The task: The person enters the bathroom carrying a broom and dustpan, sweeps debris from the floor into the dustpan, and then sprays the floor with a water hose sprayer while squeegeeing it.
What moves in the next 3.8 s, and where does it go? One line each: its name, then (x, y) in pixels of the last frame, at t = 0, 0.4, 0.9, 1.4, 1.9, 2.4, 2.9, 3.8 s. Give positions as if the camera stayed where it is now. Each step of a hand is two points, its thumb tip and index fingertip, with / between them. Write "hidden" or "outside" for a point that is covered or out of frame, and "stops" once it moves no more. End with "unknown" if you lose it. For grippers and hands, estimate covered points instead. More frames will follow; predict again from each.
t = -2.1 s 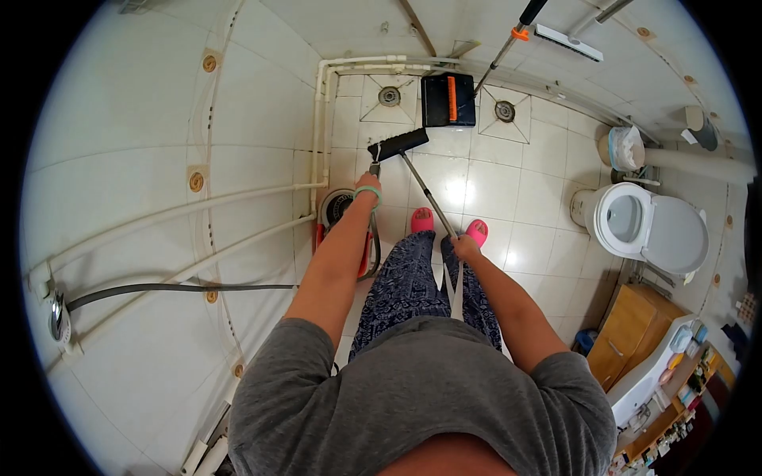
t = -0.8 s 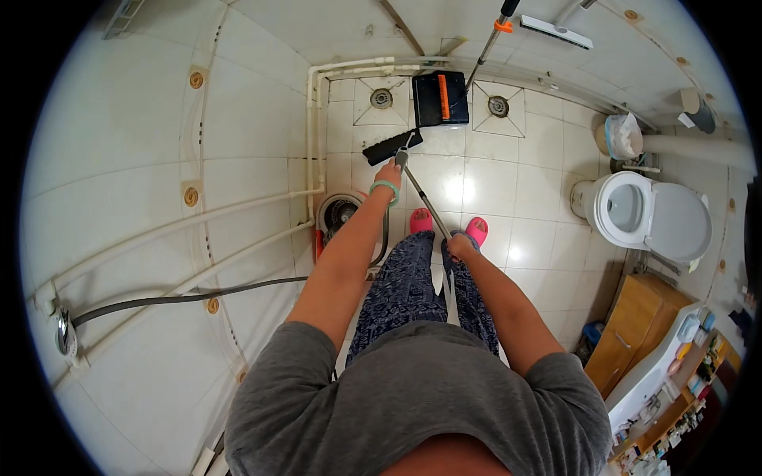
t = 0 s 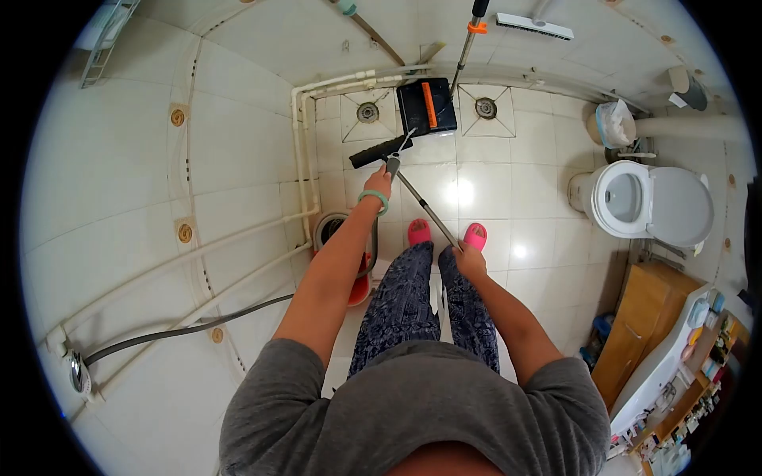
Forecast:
black broom with metal handle: (416, 195) (424, 160) (430, 154) (437, 154) (435, 156) (427, 161) (429, 161) (434, 152)
grey hose sprayer: (392, 167) (391, 156) (397, 149) (399, 149) (398, 158) stops
left hand: (386, 173)/(383, 165) (384, 166)/(381, 155) (392, 159)/(387, 151) (396, 158)/(391, 151) (396, 167)/(389, 159) stops
right hand: (456, 249)/(460, 244) (462, 218)/(463, 210) (474, 215)/(475, 209) (470, 222)/(473, 218) (438, 228)/(442, 223) (425, 224)/(431, 217) (437, 228)/(443, 220) (456, 214)/(460, 208)

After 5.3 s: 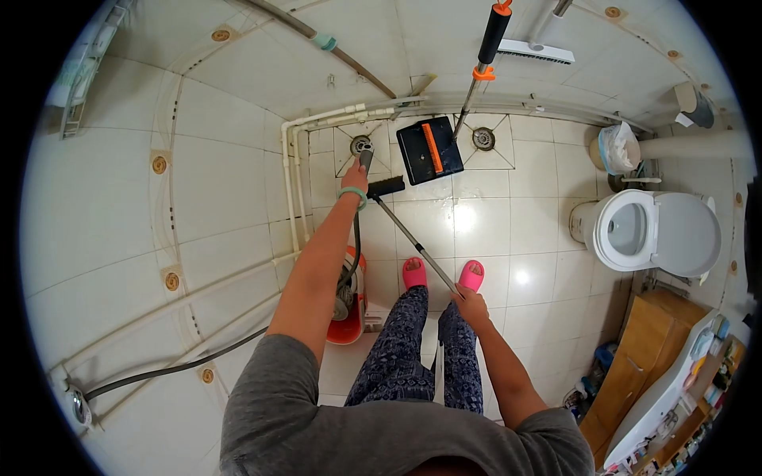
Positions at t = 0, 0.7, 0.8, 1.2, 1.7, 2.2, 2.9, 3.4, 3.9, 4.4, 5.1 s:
black broom with metal handle: (402, 228) (470, 247) (492, 240) (550, 192) (543, 131) (534, 107) (510, 117) stops
black and orange long-handled dustpan: (431, 150) (431, 150) (431, 150) (431, 150) (431, 150) (431, 150) (431, 150) (431, 150) (431, 150) (431, 150) (348, 135)
grey hose sprayer: (364, 159) (348, 168) (344, 168) (347, 175) (366, 165) (365, 164) (347, 154) (338, 154) (368, 147) (350, 155) (309, 181)
floor squeegee with teal grip: (324, 42) (324, 42) (324, 42) (324, 42) (324, 42) (324, 42) (324, 42) (324, 41) (331, 26) (332, 36) (327, 40)
left hand: (360, 167)/(356, 158) (345, 177)/(341, 168) (341, 178)/(338, 168) (345, 185)/(340, 177) (363, 175)/(356, 166) (363, 174)/(355, 167) (345, 164)/(339, 157) (337, 165)/(333, 158) (366, 156)/(363, 149) (349, 166)/(345, 160) (307, 190)/(304, 183)
right hand: (456, 296)/(459, 286) (525, 317)/(530, 308) (548, 302)/(552, 296) (589, 201)/(594, 200) (589, 95)/(587, 93) (570, 58)/(577, 43) outside outside outside outside (462, 51)/(458, 34)

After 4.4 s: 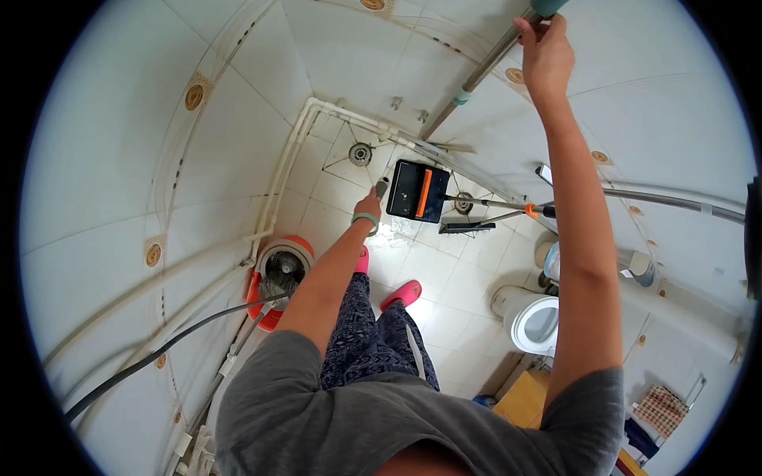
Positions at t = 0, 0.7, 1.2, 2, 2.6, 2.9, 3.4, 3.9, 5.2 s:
black and orange long-handled dustpan: (419, 192) (428, 207) (430, 212) (361, 205) (355, 192) (363, 217) (410, 278) (442, 280) (437, 269)
grey hose sprayer: (381, 188) (337, 195) (332, 202) (314, 193) (313, 193) (320, 199) (358, 246) (384, 274) (379, 256)
left hand: (377, 199)/(372, 187) (332, 205)/(328, 193) (324, 212)/(321, 200) (307, 203)/(303, 191) (306, 205)/(303, 194) (315, 212)/(310, 199) (350, 260)/(344, 244) (378, 280)/(374, 268) (373, 261)/(368, 258)
right hand: (513, 19)/(540, 21) (551, 217)/(557, 205) (554, 209)/(553, 208) (541, 221)/(547, 215) (532, 235)/(545, 240) (534, 258)/(548, 267) (520, 328)/(529, 325) (507, 366)/(509, 360) (499, 385)/(504, 378)

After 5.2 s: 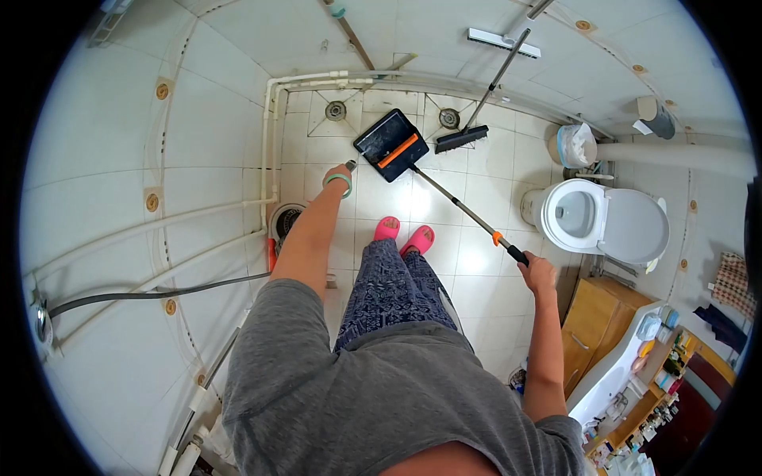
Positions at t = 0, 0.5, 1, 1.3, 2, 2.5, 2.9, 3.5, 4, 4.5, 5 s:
black and orange long-handled dustpan: (393, 146) (392, 145) (391, 145) (390, 146) (392, 147) (392, 147) (393, 149) (395, 157) (398, 161) (475, 176) (584, 219)
grey hose sprayer: (350, 167) (354, 166) (347, 162) (354, 160) (359, 145) (352, 165) (351, 163) (351, 162) (350, 145) (371, 133) (366, 139)
left hand: (344, 171)/(342, 172) (349, 171)/(346, 173) (343, 168)/(341, 171) (347, 167)/(346, 169) (355, 149)/(354, 151) (346, 169)/(344, 171) (343, 170)/(342, 172) (345, 166)/(343, 166) (346, 152)/(343, 148) (367, 141)/(365, 132) (362, 146)/(358, 138)
right hand: (521, 266)/(527, 257) (519, 267)/(525, 257) (518, 266)/(524, 255) (517, 266)/(523, 255) (515, 266)/(521, 258) (514, 267)/(521, 259) (507, 275)/(511, 272) (459, 290)/(457, 276) (463, 322)/(458, 303) (508, 382)/(504, 357) (569, 429)/(569, 405)

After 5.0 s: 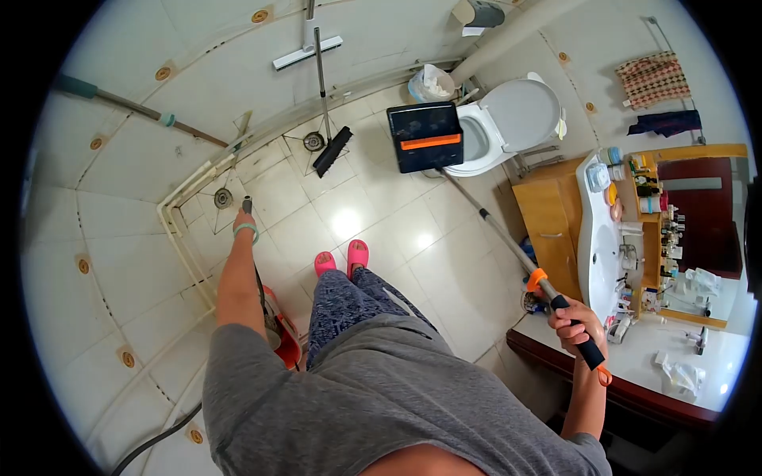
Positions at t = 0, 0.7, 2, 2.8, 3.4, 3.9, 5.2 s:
black and orange long-handled dustpan: (426, 138) (498, 132) (484, 131) (460, 132) (267, 186) (222, 201) (273, 203)
grey hose sprayer: (246, 206) (247, 201) (254, 215) (250, 215) (244, 224) (231, 241) (245, 227)
left hand: (246, 214)/(241, 209) (247, 209)/(240, 202) (252, 222)/(246, 216) (250, 224)/(243, 218) (243, 234)/(238, 226) (234, 249)/(228, 247) (250, 241)/(239, 232)
right hand: (565, 312)/(547, 292) (572, 275)/(573, 272) (487, 291)/(504, 281) (535, 348)/(533, 331) (413, 285)/(403, 275) (389, 282)/(377, 271) (392, 283)/(385, 277)

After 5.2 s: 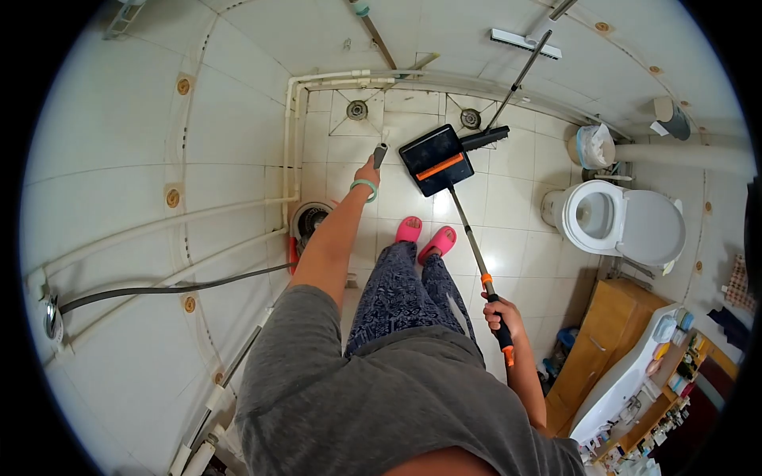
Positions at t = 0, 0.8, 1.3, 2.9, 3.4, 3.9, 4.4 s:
black and orange long-handled dustpan: (437, 161) (490, 176) (523, 206) (512, 237) stops
grey hose sprayer: (379, 156) (422, 140) (439, 152) (470, 157) (469, 174) (461, 181) (466, 184)
chrome faucet lever: (52, 319) (52, 319) (52, 319) (52, 319) (54, 289) (54, 293) (51, 295)
left hand: (375, 171)/(369, 155) (424, 160)/(416, 139) (436, 173)/(432, 151) (123, 273)/(98, 265) (53, 291)/(44, 283) (52, 300)/(42, 290) unknown
right hand: (489, 306)/(484, 295) (517, 295)/(507, 288) (578, 269)/(562, 259) (459, 161)/(458, 170) (466, 177)/(460, 192) (460, 184)/(456, 198) (462, 189)/(460, 202)

